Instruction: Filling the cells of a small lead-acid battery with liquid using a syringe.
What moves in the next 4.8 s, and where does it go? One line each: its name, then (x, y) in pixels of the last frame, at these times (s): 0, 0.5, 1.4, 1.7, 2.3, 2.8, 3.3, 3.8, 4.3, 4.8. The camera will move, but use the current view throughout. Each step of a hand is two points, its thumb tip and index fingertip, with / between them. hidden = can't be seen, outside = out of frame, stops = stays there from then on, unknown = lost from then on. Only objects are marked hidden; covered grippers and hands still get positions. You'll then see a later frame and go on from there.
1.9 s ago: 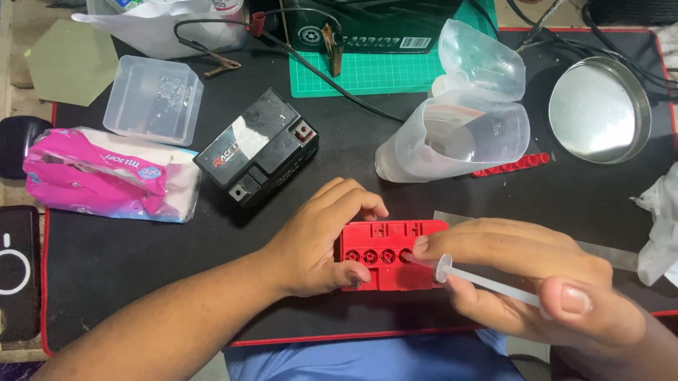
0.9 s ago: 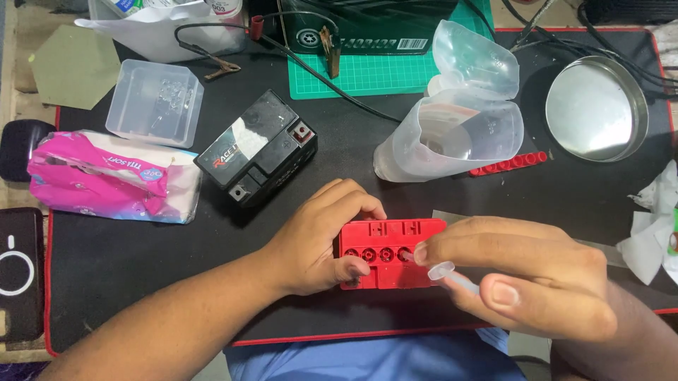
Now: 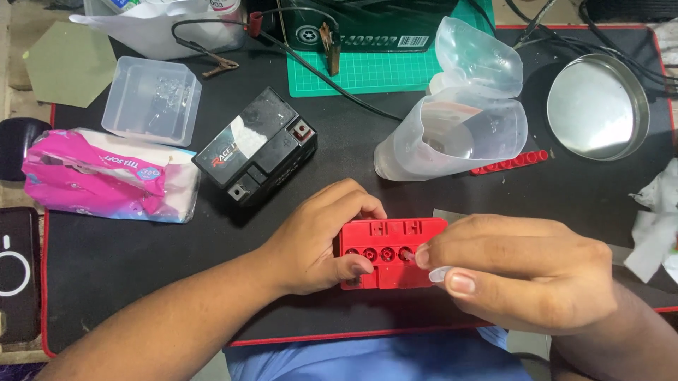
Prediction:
clear plastic syringe: (436, 273) (429, 274) (607, 136) (589, 31) (519, 69) (499, 84) (488, 93) (495, 90) (507, 78) (514, 75)
left hand: (364, 269)/(379, 226) (366, 268)/(380, 226) (307, 260)/(281, 205) (559, 99)/(536, 27) (513, 86)/(536, 1) (494, 91)/(518, 39) (484, 94)/(510, 54) (472, 103)/(494, 63) (488, 99)/(491, 64) (490, 100)/(486, 67)
right hand: (452, 288)/(453, 275) (439, 281)/(440, 275) (656, 121)/outside outside/(622, 18) (503, 54)/(520, 38) (519, 86)/(511, 73) (511, 95)/(502, 91) (530, 80)/(518, 82) (545, 53)/(545, 53) (566, 30)/(568, 41)

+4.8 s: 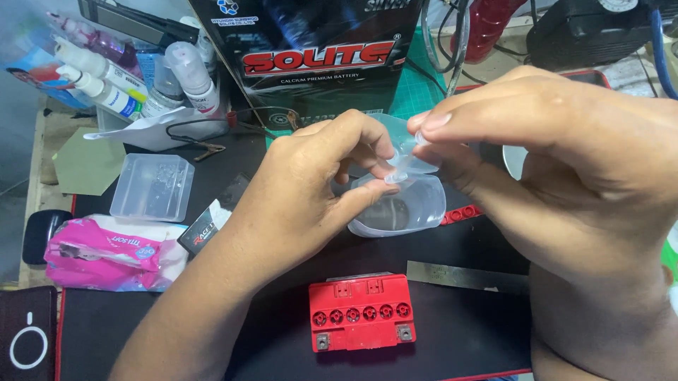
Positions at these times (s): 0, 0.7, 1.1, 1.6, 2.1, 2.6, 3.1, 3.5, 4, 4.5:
clear plastic syringe: (397, 175) (396, 175) (395, 176) (402, 177) (401, 181) (400, 181) (400, 181) (399, 183) (437, 180) (458, 316)
left hand: (398, 186)/(383, 165) (396, 188)/(381, 165) (396, 188)/(380, 165) (393, 189)/(377, 167) (392, 196)/(376, 170) (390, 196)/(373, 173) (388, 198)/(374, 174) (389, 196)/(375, 173) (406, 209)/(386, 194) (420, 362)/(397, 374)
right hand: (415, 149)/(415, 158) (427, 149)/(428, 149) (438, 147)/(440, 142) (436, 148)/(439, 140) (452, 154)/(455, 142) (461, 151)/(467, 136) (474, 155)/(484, 135) (498, 158)/(510, 135) (547, 219)/(613, 171) (510, 302)/(555, 242)

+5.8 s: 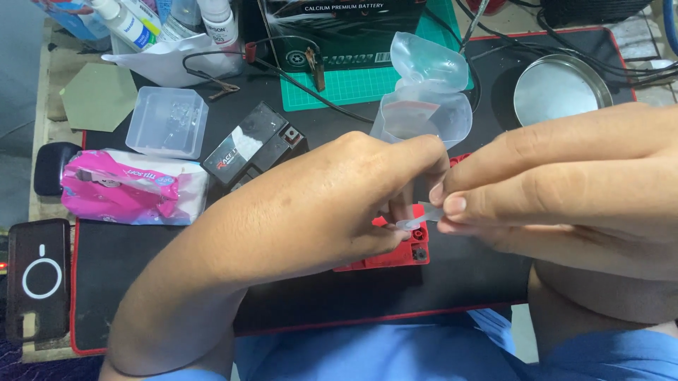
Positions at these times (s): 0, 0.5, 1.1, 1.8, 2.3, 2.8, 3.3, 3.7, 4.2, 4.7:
clear plastic syringe: (411, 223) (408, 228) (404, 227) (402, 229) (401, 229) (404, 227) (440, 188) (485, 87) (443, 78) (430, 78)
left hand: (397, 229)/(424, 200) (397, 229)/(412, 208) (401, 227)/(419, 204) (403, 226)/(424, 204) (401, 228)/(413, 197) (394, 235)/(416, 196) (436, 190)/(448, 145) (483, 106)/(476, 35) (433, 89)/(444, 33) (424, 95)/(429, 53)

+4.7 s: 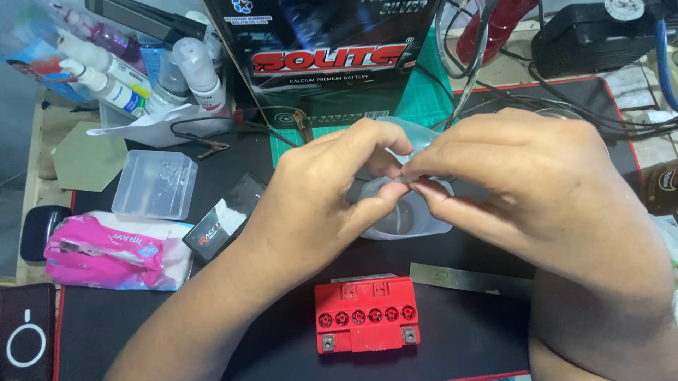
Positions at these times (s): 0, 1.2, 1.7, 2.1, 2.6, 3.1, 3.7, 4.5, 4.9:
clear plastic syringe: (406, 179) (405, 178) (412, 181) (413, 183) (412, 184) (411, 186) (410, 186) (410, 193) (410, 192)
left hand: (402, 190)/(403, 158) (401, 191)/(390, 177) (407, 198)/(398, 180) (406, 198)/(394, 182) (406, 199)/(397, 181) (408, 198)/(396, 181) (408, 199)/(395, 181) (407, 204)/(395, 189) (405, 203)/(394, 189)
right hand: (420, 188)/(414, 175) (423, 179)/(422, 167) (430, 178)/(431, 165) (452, 158)/(435, 148) (442, 147)/(437, 143) (445, 143)/(437, 140) (446, 142)/(437, 142) (451, 148)/(441, 153) (451, 140)/(442, 145)

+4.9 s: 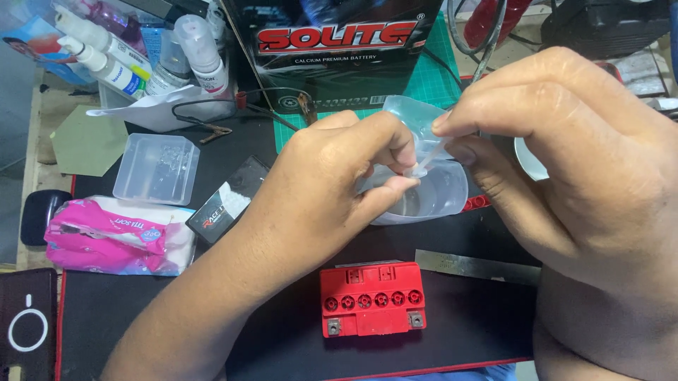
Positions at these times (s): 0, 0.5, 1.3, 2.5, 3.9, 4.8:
clear plastic syringe: (418, 169) (419, 173) (520, 239) (397, 328) (397, 337) (397, 319)
left hand: (412, 183)/(402, 167) (416, 182)/(401, 166) (480, 270)/(482, 273) (395, 347)/(398, 323) (392, 350)/(410, 330) (378, 332)/(403, 321)
right hand: (463, 113)/(453, 118) (468, 121)/(458, 132) (651, 265)/(634, 155) (472, 334)/(462, 331) (470, 357)/(451, 365) (508, 289)/(483, 238)

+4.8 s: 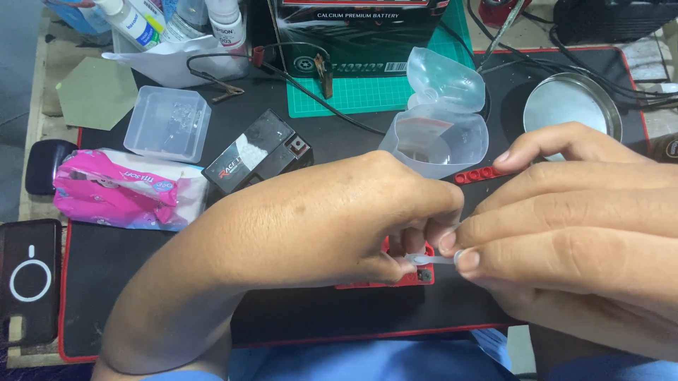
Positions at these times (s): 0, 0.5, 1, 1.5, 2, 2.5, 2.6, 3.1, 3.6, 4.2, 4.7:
clear plastic syringe: (420, 259) (418, 256) (421, 262) (418, 263) (417, 263) (411, 266) (411, 266) (435, 252) (574, 191) (477, 93) (459, 89)
left hand: (405, 265)/(433, 251) (392, 262)/(426, 250) (410, 267)/(427, 256) (407, 274)/(425, 257) (413, 278)/(425, 255) (420, 273)/(420, 258) (420, 272)/(423, 258) (437, 254)/(446, 242) (510, 200)/(511, 180) (480, 96)/(469, 77) (449, 109)/(450, 83)

